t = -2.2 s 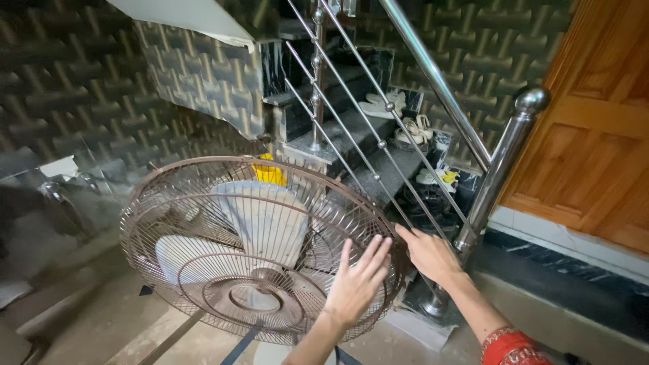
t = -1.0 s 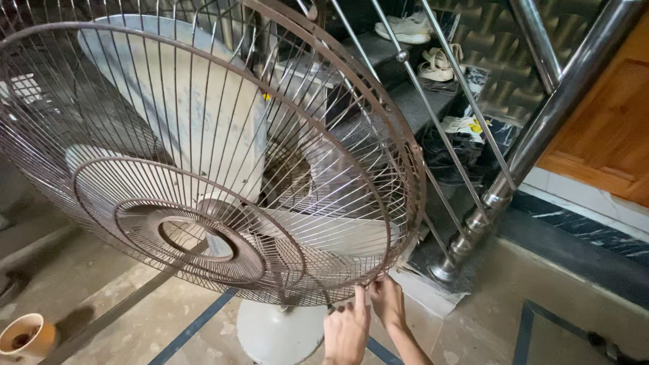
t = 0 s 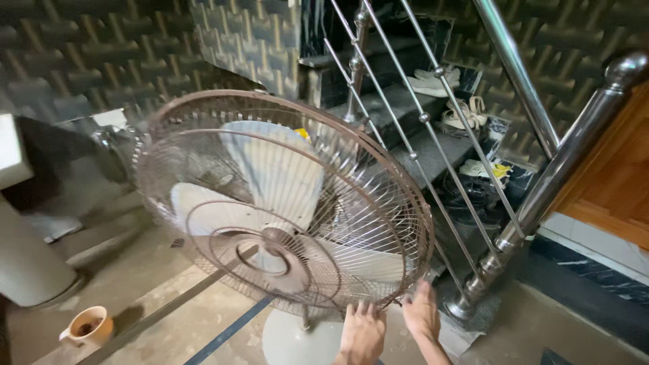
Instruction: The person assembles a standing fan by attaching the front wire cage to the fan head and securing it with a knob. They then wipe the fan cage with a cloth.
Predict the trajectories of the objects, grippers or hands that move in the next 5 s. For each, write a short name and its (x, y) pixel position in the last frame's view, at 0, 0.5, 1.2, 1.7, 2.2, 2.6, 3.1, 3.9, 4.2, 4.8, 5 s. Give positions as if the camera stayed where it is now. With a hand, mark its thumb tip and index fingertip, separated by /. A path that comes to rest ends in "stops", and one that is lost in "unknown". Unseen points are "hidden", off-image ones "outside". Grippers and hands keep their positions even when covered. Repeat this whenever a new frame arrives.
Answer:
brown wire front fan cage: (276, 218) (280, 221) (297, 234) (313, 214) (306, 212) (294, 212) (294, 214) (269, 191) (260, 205) (259, 214) (261, 214)
left hand: (374, 333)/(375, 317) (311, 272)/(311, 260) (198, 209)/(197, 208) (173, 159)/(174, 164) (205, 163)/(209, 169) (204, 159)/(206, 166) (199, 171)/(203, 182) (280, 160)/(272, 123) (336, 191)/(342, 143) (351, 186)/(331, 168) (350, 186)/(329, 176)
right hand: (407, 296)/(421, 280) (375, 247)/(386, 214) (223, 218)/(209, 187) (187, 170)/(179, 154) (194, 184)/(198, 162) (198, 180)/(205, 167) (192, 181)/(197, 163) (308, 153)/(327, 121) (365, 192)/(396, 155) (361, 211)/(380, 166) (370, 209)/(383, 178)

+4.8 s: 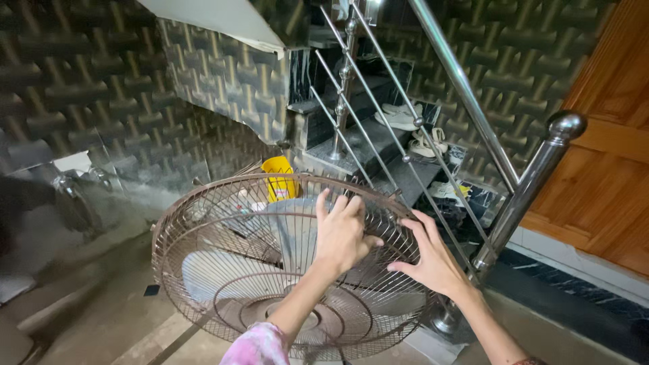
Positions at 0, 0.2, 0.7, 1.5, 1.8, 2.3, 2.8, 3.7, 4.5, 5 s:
brown wire front fan cage: (292, 279) (295, 279) (289, 271) (295, 273) (308, 293) (312, 276) (317, 274) (302, 271) (303, 278) (303, 279)
left hand: (381, 247)/(359, 229) (380, 247)/(359, 238) (383, 247)/(355, 223) (383, 250)/(358, 231) (389, 240)/(357, 227) (383, 241)/(356, 225) (382, 246)/(354, 228) (374, 248)/(346, 233) (369, 253)/(343, 241) (364, 254)/(340, 240)
right hand: (389, 268)/(403, 225) (397, 265)/(407, 235) (397, 264)/(418, 229) (432, 250)/(432, 238) (446, 232)/(434, 230) (430, 227)/(426, 218) (414, 211)/(405, 206) (401, 196)/(397, 202) (413, 222)/(414, 221) (428, 238)/(427, 236)

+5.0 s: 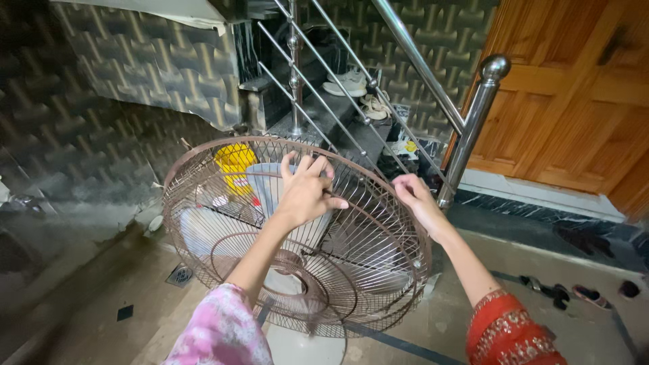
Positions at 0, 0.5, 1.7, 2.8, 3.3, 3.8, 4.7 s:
left hand: (347, 210)/(323, 202) (345, 210)/(321, 201) (353, 211)/(334, 206) (354, 215)/(334, 209) (360, 209)/(341, 206) (359, 209)/(341, 202) (357, 209)/(342, 191)
right hand: (397, 186)/(395, 185) (410, 202)/(405, 208) (422, 212)/(419, 210) (431, 223)/(422, 214) (405, 175)/(398, 180) (381, 170)/(385, 179) (375, 171)/(379, 179)

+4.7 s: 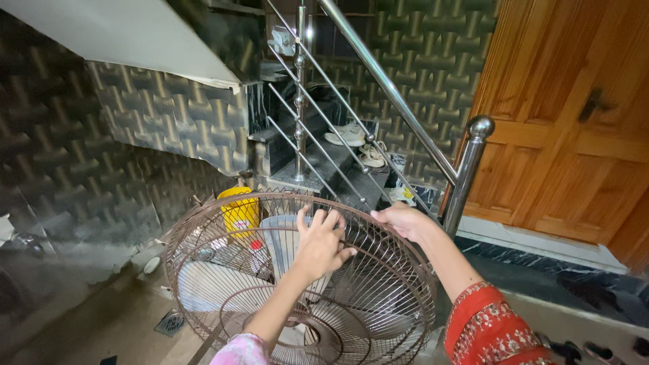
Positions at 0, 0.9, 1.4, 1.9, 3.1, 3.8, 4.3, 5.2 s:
brown wire front fan cage: (299, 294) (304, 300) (300, 301) (286, 302) (285, 298) (280, 295) (272, 300) (281, 315)
left hand: (354, 255)/(339, 236) (373, 270)/(355, 197) (379, 243)/(363, 211) (373, 248)/(358, 211) (353, 220)/(350, 219) (352, 217)/(347, 216) (353, 217)/(349, 214) (333, 233)/(326, 198)
right hand: (372, 215)/(376, 223) (370, 216)/(372, 216) (375, 221)/(382, 228) (372, 231)/(370, 224) (369, 227)/(370, 216) (368, 223)/(367, 217) (381, 252)/(371, 218) (375, 233)/(375, 208)

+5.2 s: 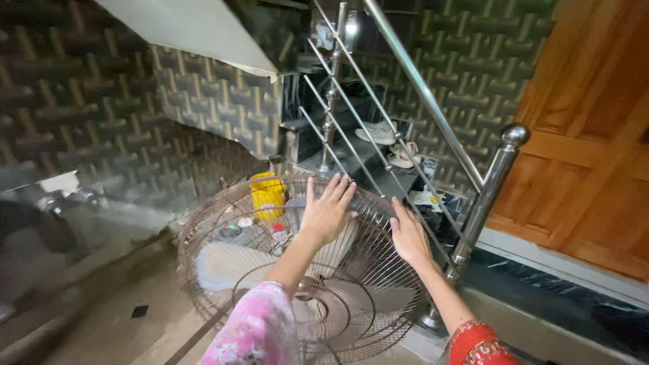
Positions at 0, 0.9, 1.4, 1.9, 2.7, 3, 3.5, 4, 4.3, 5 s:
brown wire front fan cage: (302, 279) (312, 269) (314, 254) (315, 265) (320, 256) (313, 251) (318, 251) (321, 243) (316, 241) (298, 239)
left hand: (355, 214)/(352, 182) (326, 232)/(317, 169) (323, 220)/(317, 166) (314, 206)/(300, 168) (262, 191)/(258, 176) (258, 194)/(263, 173) (262, 209)/(252, 187) (222, 237)/(202, 224) (229, 230)/(208, 218) (222, 227)/(214, 206)
right hand: (394, 219)/(396, 198) (331, 197)/(330, 171) (321, 184)/(326, 169) (310, 187)/(321, 164) (275, 191)/(270, 178) (270, 190)/(265, 164) (273, 186)/(269, 169) (230, 227)/(220, 203) (237, 232)/(223, 221) (231, 236)/(220, 216)

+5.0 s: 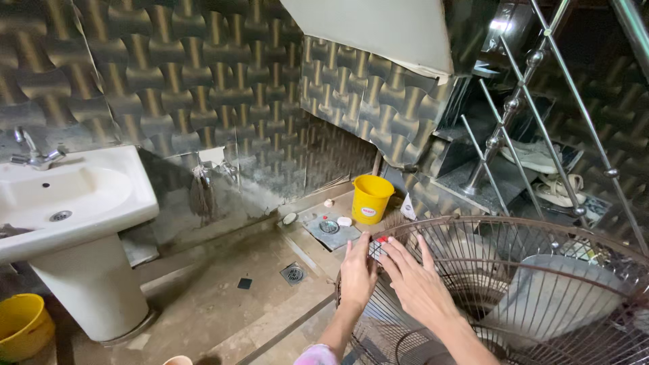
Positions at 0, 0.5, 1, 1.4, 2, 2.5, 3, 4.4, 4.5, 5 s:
brown wire front fan cage: (492, 319) (490, 324) (459, 301) (457, 300) (462, 304) (445, 293) (439, 293) (457, 288) (457, 288) (463, 293)
left hand: (370, 261)/(366, 233) (344, 283)/(325, 257) (350, 293)/(330, 279) (350, 292)/(343, 272) (346, 298)/(335, 283) (335, 313)/(331, 308) (335, 312)/(339, 309) (335, 307)/(333, 297) (337, 308)/(331, 295) (344, 348)/(329, 324)
right hand: (393, 284)/(383, 255) (383, 289)/(378, 254) (371, 317)/(348, 284) (368, 314)/(348, 281) (373, 320)/(352, 283) (360, 348)/(338, 314) (369, 352)/(349, 325) (365, 354)/(347, 325) (366, 357)/(348, 328) outside/(362, 344)

